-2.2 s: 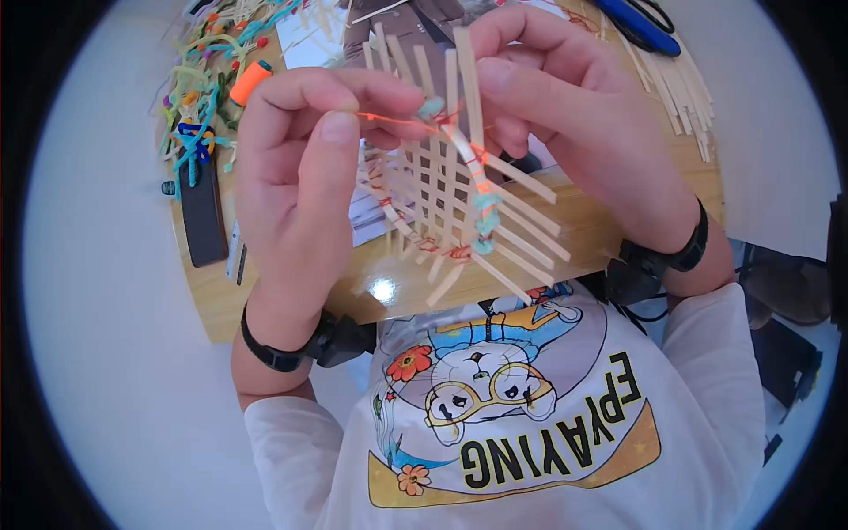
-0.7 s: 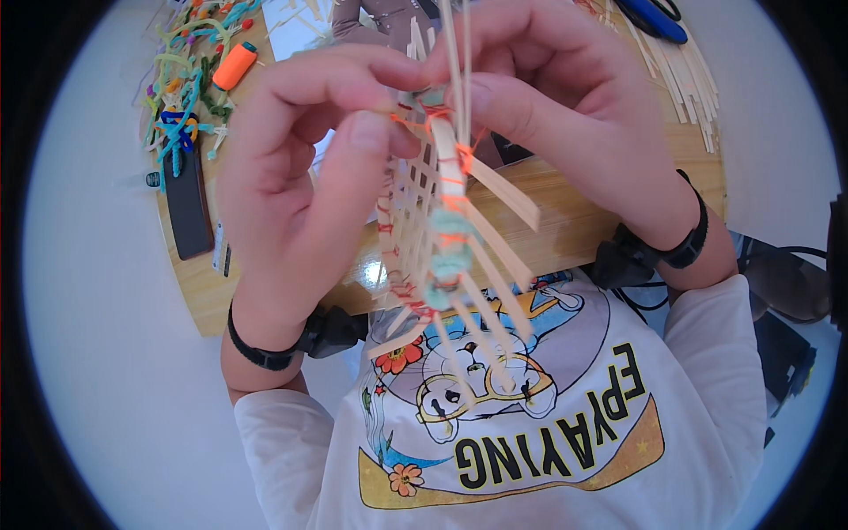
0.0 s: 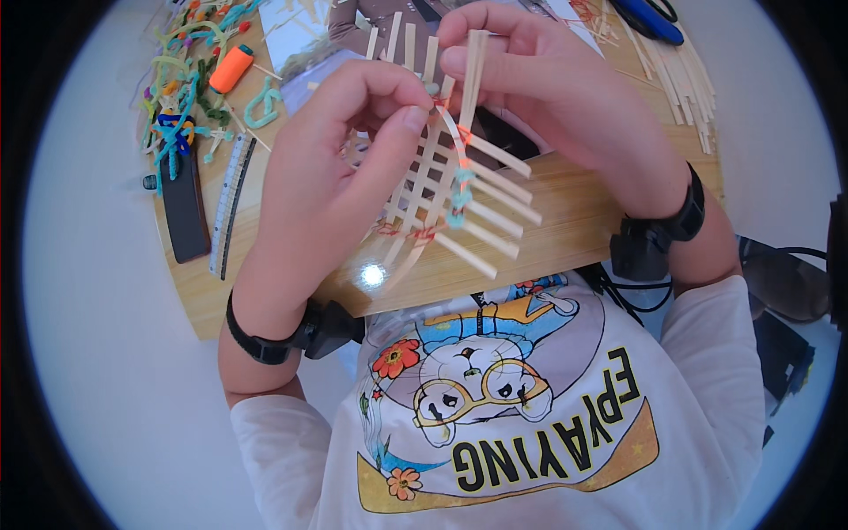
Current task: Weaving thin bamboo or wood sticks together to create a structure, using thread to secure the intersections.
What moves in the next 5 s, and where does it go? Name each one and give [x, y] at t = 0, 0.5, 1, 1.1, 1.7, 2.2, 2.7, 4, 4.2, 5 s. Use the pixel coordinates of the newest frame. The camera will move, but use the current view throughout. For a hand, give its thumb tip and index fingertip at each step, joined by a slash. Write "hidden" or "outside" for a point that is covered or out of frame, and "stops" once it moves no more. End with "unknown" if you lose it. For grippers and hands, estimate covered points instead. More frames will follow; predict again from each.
woven bamboo lattice: [417, 166] [438, 166] [432, 179] [430, 181] [426, 184] [427, 177] [424, 177] [427, 180] [433, 170] [432, 177]
orange thread strand: [440, 103] [477, 112] [481, 122] [477, 129] [469, 142] [464, 140] [467, 137] [465, 137] [476, 127] [481, 146]
left hand: [413, 116]/[418, 105] [439, 132]/[441, 118] [454, 143]/[453, 121] [456, 148]/[453, 125] [453, 144]/[448, 137] [445, 139]/[447, 126] [452, 146]/[452, 114] [448, 152]/[445, 104] [449, 148]/[444, 102] [449, 134]/[449, 125]
right hand: [437, 63]/[424, 50] [485, 81]/[485, 66] [477, 99]/[471, 77] [472, 103]/[464, 83] [509, 98]/[490, 75] [476, 123]/[465, 110] [471, 113]/[460, 103] [468, 107]/[448, 100] [478, 107]/[464, 92] [470, 119]/[450, 104]

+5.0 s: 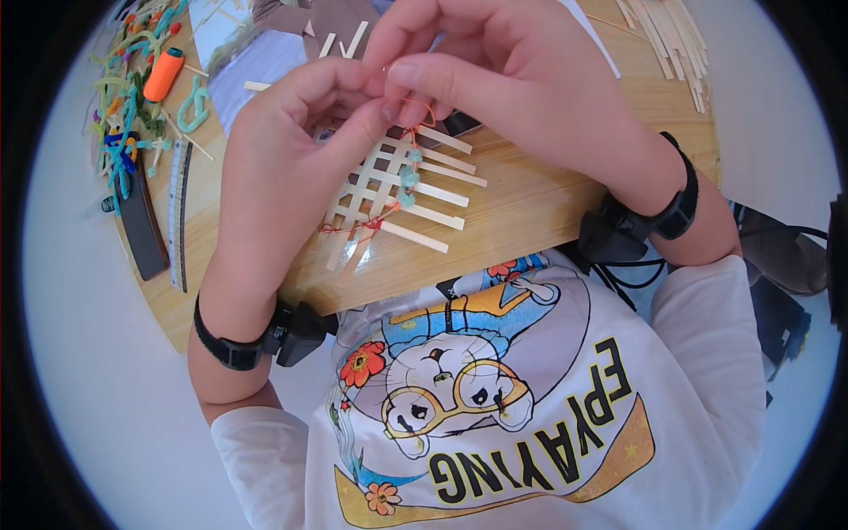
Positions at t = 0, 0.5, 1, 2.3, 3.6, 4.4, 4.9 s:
woven bamboo lattice: [367, 156] [368, 153] [368, 155] [370, 154] [357, 146] [365, 141] [361, 131]
orange thread strand: [424, 113] [421, 99] [409, 95] [434, 39] [459, 127] [405, 83] [401, 75]
left hand: [387, 103]/[389, 92] [390, 106]/[392, 98] [388, 103]/[384, 75] [403, 122]/[402, 71] [404, 155]/[438, 140] [370, 83]/[377, 63] [375, 62]/[376, 50]
right hand: [399, 81]/[373, 67] [424, 85]/[415, 72] [417, 92]/[411, 80] [464, 9]/[422, 3] [401, 95]/[398, 118] [424, 87]/[413, 60] [436, 83]/[412, 60]

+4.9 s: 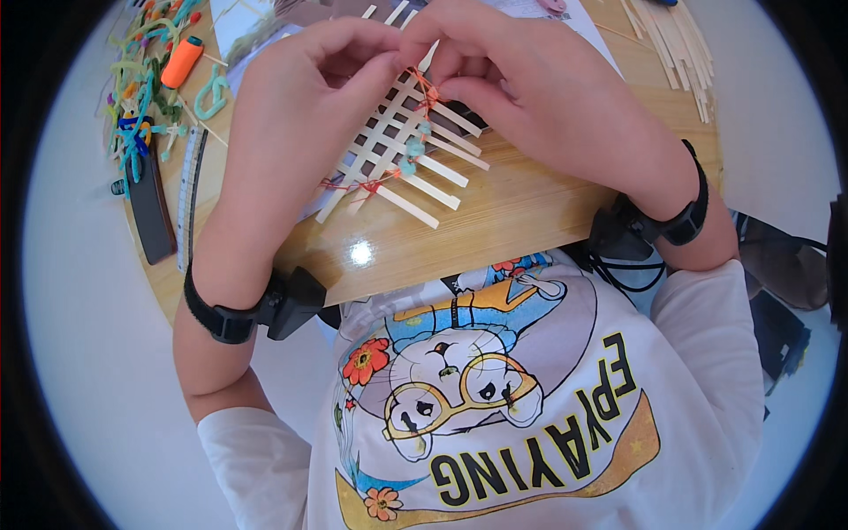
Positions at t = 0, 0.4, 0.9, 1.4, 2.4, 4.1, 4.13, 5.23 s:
woven bamboo lattice: [376, 127] [372, 122] [358, 100] [358, 111] [365, 125] [389, 138] stops
orange thread strand: [416, 76] [394, 64] [419, 72] [420, 95] [426, 87] stops
left hand: [392, 62]/[393, 50] [324, 47]/[347, 12] [446, 177]/[471, 159] [457, 190]/[491, 181] [484, 229]/[525, 232] [409, 84]/[414, 64] [408, 83]/[413, 64] [412, 76]/[409, 63]
right hand: [450, 85]/[428, 62] [446, 82]/[420, 46] [425, 82]/[415, 68] [442, 74]/[444, 62] [416, 111]/[425, 68] [447, 65]/[416, 39] [448, 65]/[421, 42] [456, 94]/[462, 79]

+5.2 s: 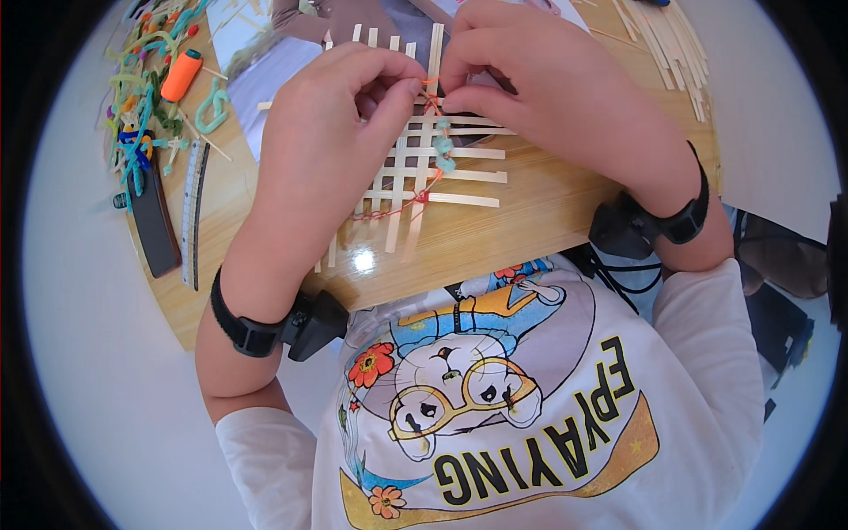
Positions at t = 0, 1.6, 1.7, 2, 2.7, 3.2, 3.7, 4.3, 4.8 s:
woven bamboo lattice: [392, 148] [382, 142] [383, 142] [381, 136] [386, 139] [387, 139] [385, 135] [379, 128] [379, 128]
orange thread strand: [428, 91] [414, 77] [414, 76] [432, 62] [436, 86] [442, 75] [451, 66] [426, 122] [414, 45]
left hand: [411, 87]/[408, 74] [399, 79]/[394, 68] [398, 79]/[394, 68] [392, 76]/[387, 67] [391, 84]/[387, 69] [389, 82]/[397, 65] [399, 94]/[409, 45] [447, 166]/[451, 119] [369, 83]/[389, 62]
right hand: [455, 105]/[460, 89] [426, 83]/[431, 67] [430, 84]/[436, 69] [434, 59]/[453, 53] [469, 81]/[453, 85] [499, 11]/[485, 13] [478, 48]/[449, 34] [453, 102]/[445, 82] [460, 60]/[442, 42]

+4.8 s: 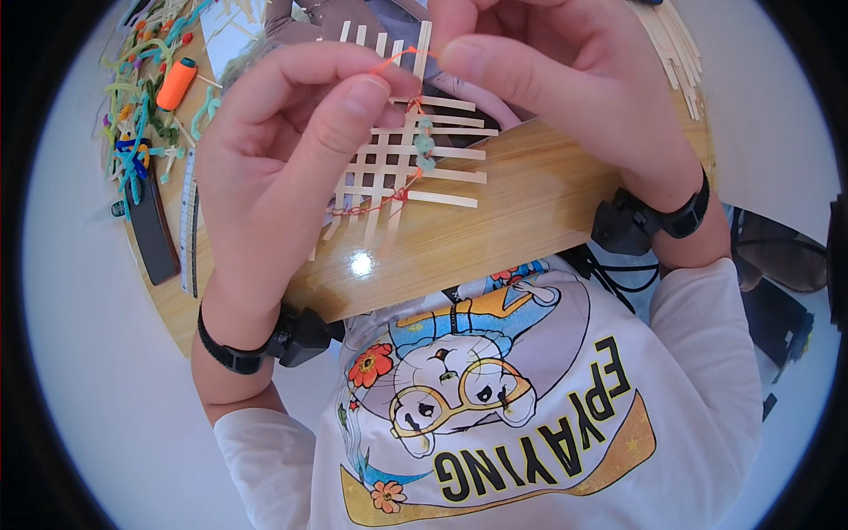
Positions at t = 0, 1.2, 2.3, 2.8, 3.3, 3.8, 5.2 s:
woven bamboo lattice: [374, 143] [372, 136] [383, 130] [388, 128] [386, 125] [381, 116] [387, 122]
orange thread strand: [401, 54] [403, 80] [426, 72] [432, 73] [429, 72] [426, 78] [497, 83]
left hand: [358, 94]/[378, 71] [378, 80]/[372, 73] [420, 92]/[415, 75] [417, 82]/[416, 71] [410, 79]/[408, 69] [410, 81]/[409, 75] [395, 86]/[386, 81]
right hand: [447, 68]/[430, 50] [426, 100]/[403, 74] [443, 62]/[416, 30] [444, 66]/[420, 40] [444, 63]/[431, 47] [459, 86]/[459, 66] [505, 81]/[504, 75]

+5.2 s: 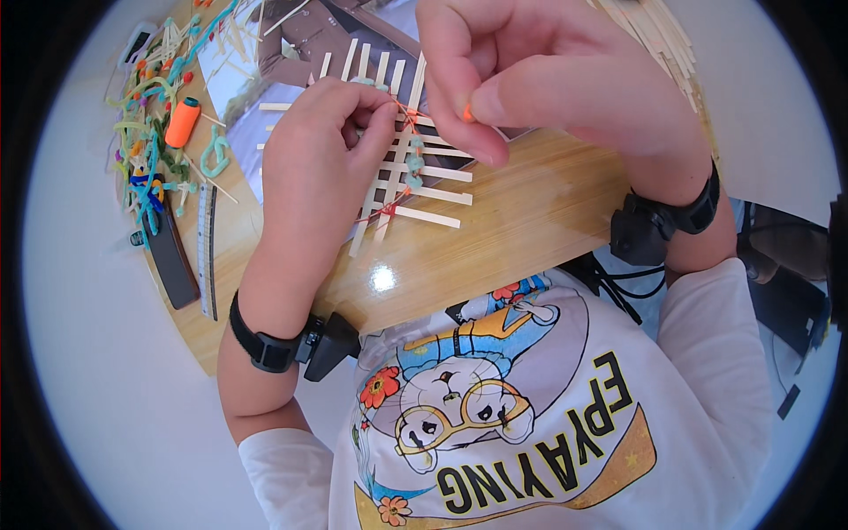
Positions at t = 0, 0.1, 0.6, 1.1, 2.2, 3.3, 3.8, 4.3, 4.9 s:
woven bamboo lattice: [378, 154] [378, 155] [365, 157] [358, 158] [366, 159] [383, 157] stops
orange thread strand: [464, 114] [469, 107] [423, 66] [392, 90] [355, 98] [413, 103] [415, 93] [408, 90] [407, 94]
left hand: [386, 115]/[378, 110] [387, 115]/[379, 110] [383, 105]/[372, 89] [413, 135]/[396, 92] [376, 100]/[391, 79] [403, 111]/[400, 94] stops
right hand: [473, 111]/[469, 106] [473, 105]/[467, 104] [446, 67]/[427, 58] [422, 99]/[407, 94] [421, 115]/[399, 92] [415, 94]/[386, 64] [445, 111]/[439, 89] [421, 100]/[429, 87] [420, 104]/[435, 96]

